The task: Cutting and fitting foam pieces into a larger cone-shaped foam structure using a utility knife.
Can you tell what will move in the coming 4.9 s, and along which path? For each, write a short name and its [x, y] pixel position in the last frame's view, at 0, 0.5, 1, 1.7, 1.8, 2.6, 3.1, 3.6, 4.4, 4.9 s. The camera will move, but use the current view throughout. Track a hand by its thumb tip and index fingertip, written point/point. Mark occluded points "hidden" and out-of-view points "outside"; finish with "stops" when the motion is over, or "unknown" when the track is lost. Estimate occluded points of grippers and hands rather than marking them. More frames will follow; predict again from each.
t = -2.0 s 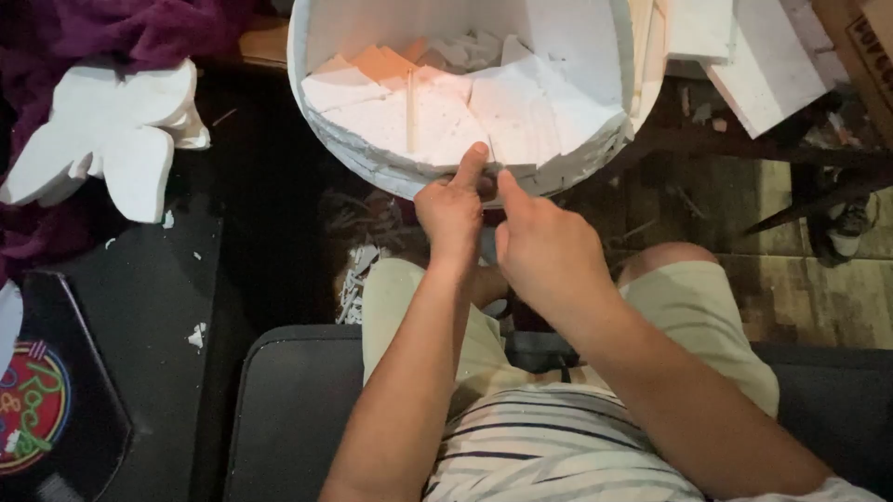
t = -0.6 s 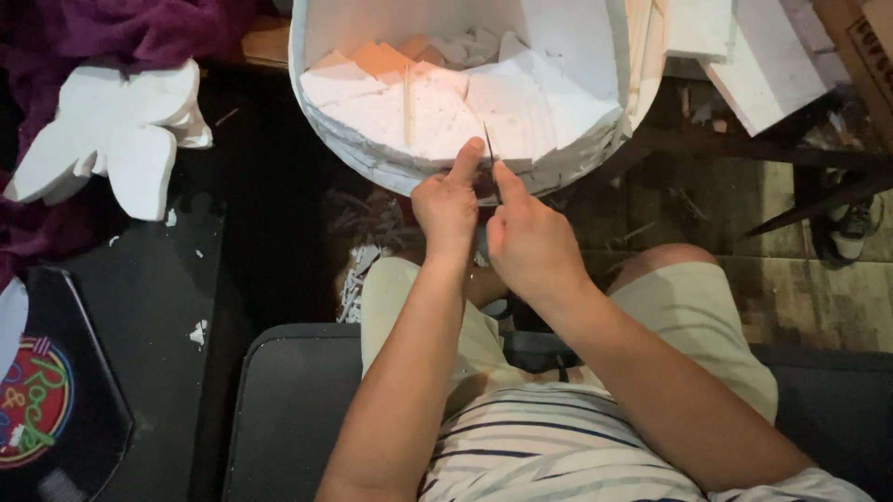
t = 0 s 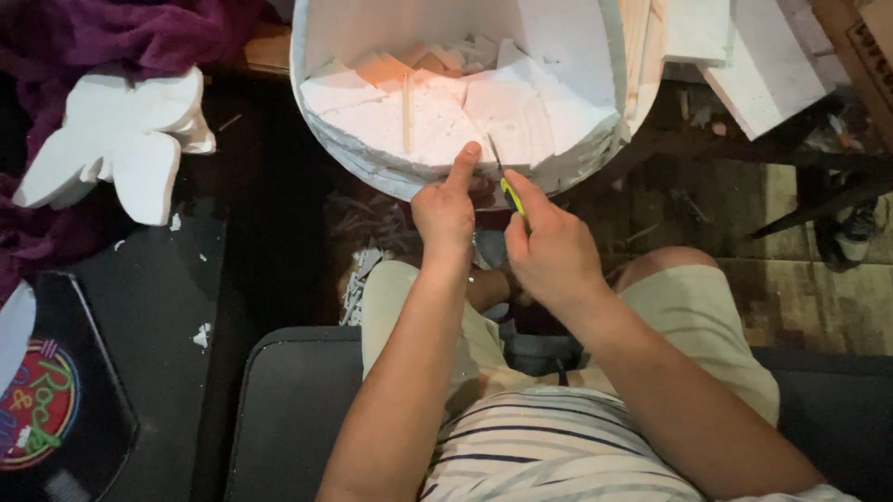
yellow-handled utility knife: [507, 187] [514, 174] [502, 190] [564, 142] [575, 134] [595, 106] [597, 105] [535, 175] [566, 128] [556, 131]
small triangular white foam piece: hidden hidden hidden hidden hidden hidden [566, 125] [503, 179] [509, 155] [513, 151]
left hand: [477, 156]/[476, 193] [476, 153]/[474, 191] [480, 154]/[477, 191] [482, 154]/[484, 191] [478, 150]/[481, 188] [475, 85]/[488, 84] [476, 17]/outside [512, 205]/[505, 217] [510, 168]/[496, 189] [505, 151]/[496, 180]
right hand: [522, 220]/[508, 175] [524, 215]/[519, 157] [513, 227]/[507, 181] [550, 193]/[544, 147] [582, 184]/[580, 120] [578, 124]/[597, 103] [579, 130]/[595, 121] [516, 201]/[527, 198] [548, 160]/[543, 143] [537, 164]/[536, 145]

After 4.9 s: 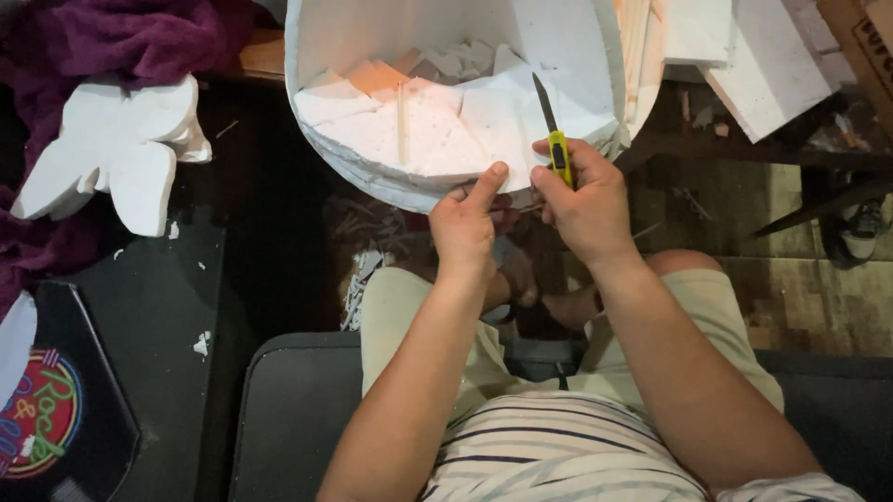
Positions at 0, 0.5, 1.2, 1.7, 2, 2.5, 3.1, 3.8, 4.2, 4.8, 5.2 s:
yellow-handled utility knife: [557, 138] [555, 134] [541, 113] [523, 88] [521, 87] [522, 89] [531, 201] [525, 192] [523, 187] stops
left hand: [504, 159]/[496, 187] [504, 179]/[502, 205] [507, 171]/[512, 199] [503, 173]/[508, 199] [503, 169]/[509, 202] [505, 167]/[509, 204] [480, 194]/[482, 144] [484, 196]/[488, 157] stops
right hand: [537, 172]/[535, 152] [536, 172]/[537, 149] [540, 142]/[546, 140] [538, 101]/[533, 100] [530, 100]/[532, 103] [533, 102]/[535, 102] [555, 199]/[532, 156] [534, 190]/[533, 163] [540, 183]/[534, 156] [553, 180]/[533, 148] [549, 178]/[533, 147]

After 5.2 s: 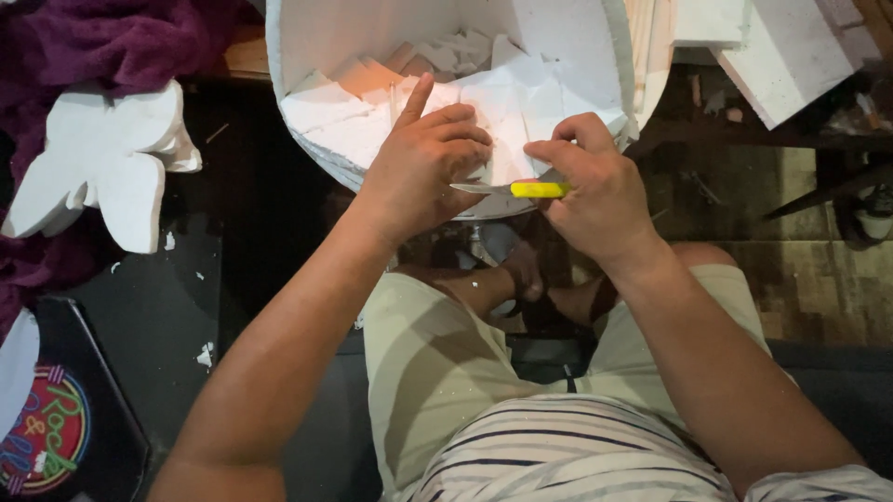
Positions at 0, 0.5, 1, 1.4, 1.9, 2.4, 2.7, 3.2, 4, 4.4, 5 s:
yellow-handled utility knife: [520, 190] [601, 160] [588, 220] [548, 254] [540, 264] [541, 262] [574, 197] [530, 58] [565, 85] [566, 87] [575, 95]
small triangular white foam piece: [507, 156] [507, 157] [519, 159] [508, 155] [506, 156] [519, 154] [509, 153] [479, 131] [495, 133] [456, 143] [459, 180]
left hand: [483, 199]/[486, 163] [489, 205]/[489, 138] [504, 155]/[514, 135] [490, 138]/[512, 121] [492, 232]/[484, 222] [501, 146]/[494, 143] [485, 111]/[464, 127] [496, 186]/[508, 157] [512, 175]/[506, 152] [458, 189]/[439, 167] [469, 226]/[447, 207]
right hand: [553, 180]/[535, 148] [567, 168]/[574, 141] [574, 234]/[569, 244] [543, 269]/[530, 259] [532, 281]/[525, 278] [532, 284]/[526, 278] [551, 234]/[550, 233] [562, 92]/[543, 54] [579, 119]/[584, 88] [571, 116]/[597, 98] [496, 117]/[485, 96]

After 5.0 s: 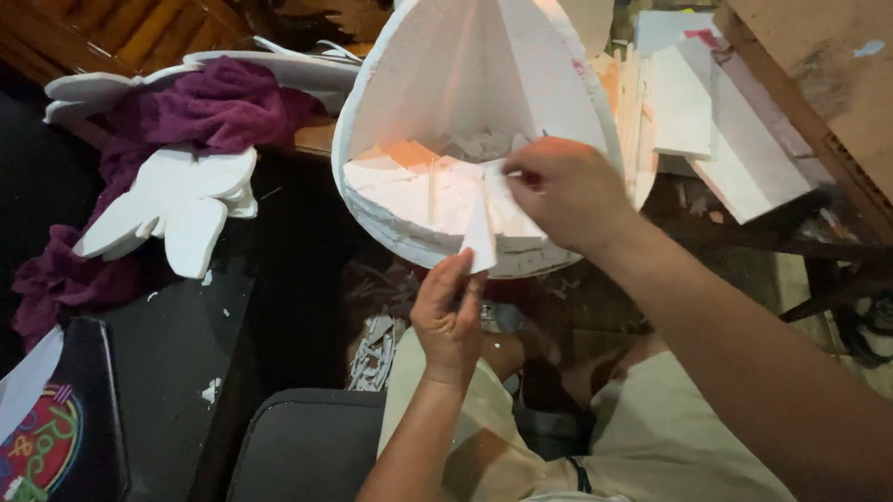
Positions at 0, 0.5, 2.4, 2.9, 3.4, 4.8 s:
small triangular white foam piece: [479, 234] [487, 259] [467, 191] stops
left hand: [484, 273]/[467, 254] [490, 273]/[482, 250] [466, 227]/[461, 203] stops
right hand: [513, 184]/[506, 168] [422, 189]/[443, 187] unknown

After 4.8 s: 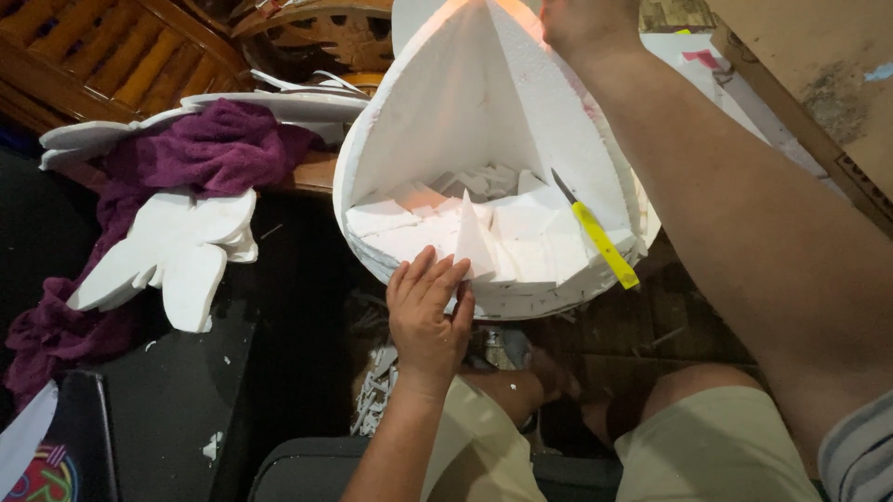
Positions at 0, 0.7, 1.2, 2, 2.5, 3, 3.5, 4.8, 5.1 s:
small triangular white foam piece: [472, 244] [472, 243] [473, 244] [472, 244] [473, 243] [474, 247] [499, 263] [508, 262] [508, 259]
translucent glue stick: hidden hidden hidden hidden hidden hidden [626, 236] [602, 253] [594, 254]
left hand: [469, 285]/[467, 264] [467, 283]/[467, 266] [466, 285]/[466, 265] [468, 285]/[467, 265] [469, 283]/[468, 264] [466, 289]/[465, 269] [528, 298]/[534, 286] [527, 298]/[530, 277] [518, 305]/[527, 272]
right hand: [621, 68]/[621, 52] [613, 56]/[606, 41] [609, 47]/[597, 31] [603, 41]/[584, 28] unknown

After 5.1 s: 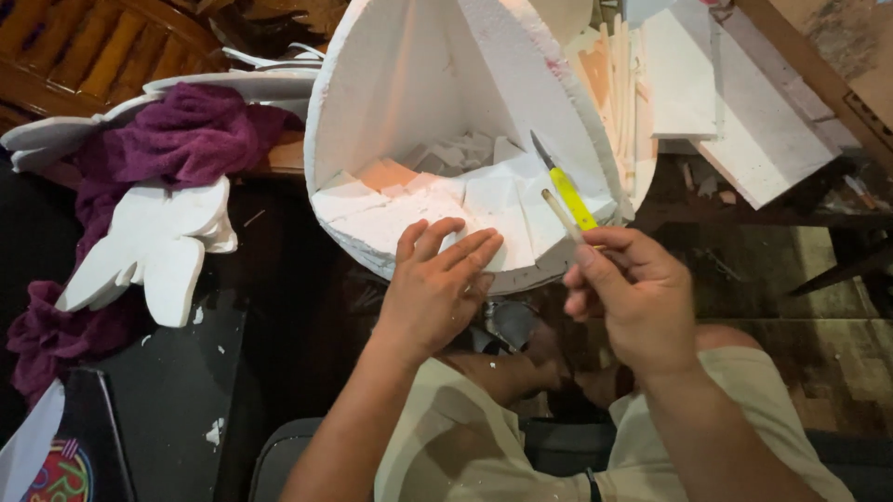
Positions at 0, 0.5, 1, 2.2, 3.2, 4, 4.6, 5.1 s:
small triangular white foam piece: [479, 229] [483, 229] [491, 234] [512, 250] [514, 244] [517, 248] [516, 243] [517, 239]
translucent glue stick: [564, 218] [536, 229] [578, 222] [554, 234] [541, 211] stops
left hand: [491, 275]/[498, 241] [491, 279]/[498, 246] [483, 271]/[478, 258] [531, 273]/[523, 279] [506, 260]/[510, 278] [515, 288]/[495, 243] [521, 270]/[509, 227] [522, 265]/[507, 225]
right hand: [585, 248]/[582, 238] [549, 252]/[545, 248] [583, 250]/[583, 242] [567, 255]/[562, 250] [562, 232]/[554, 233] stops

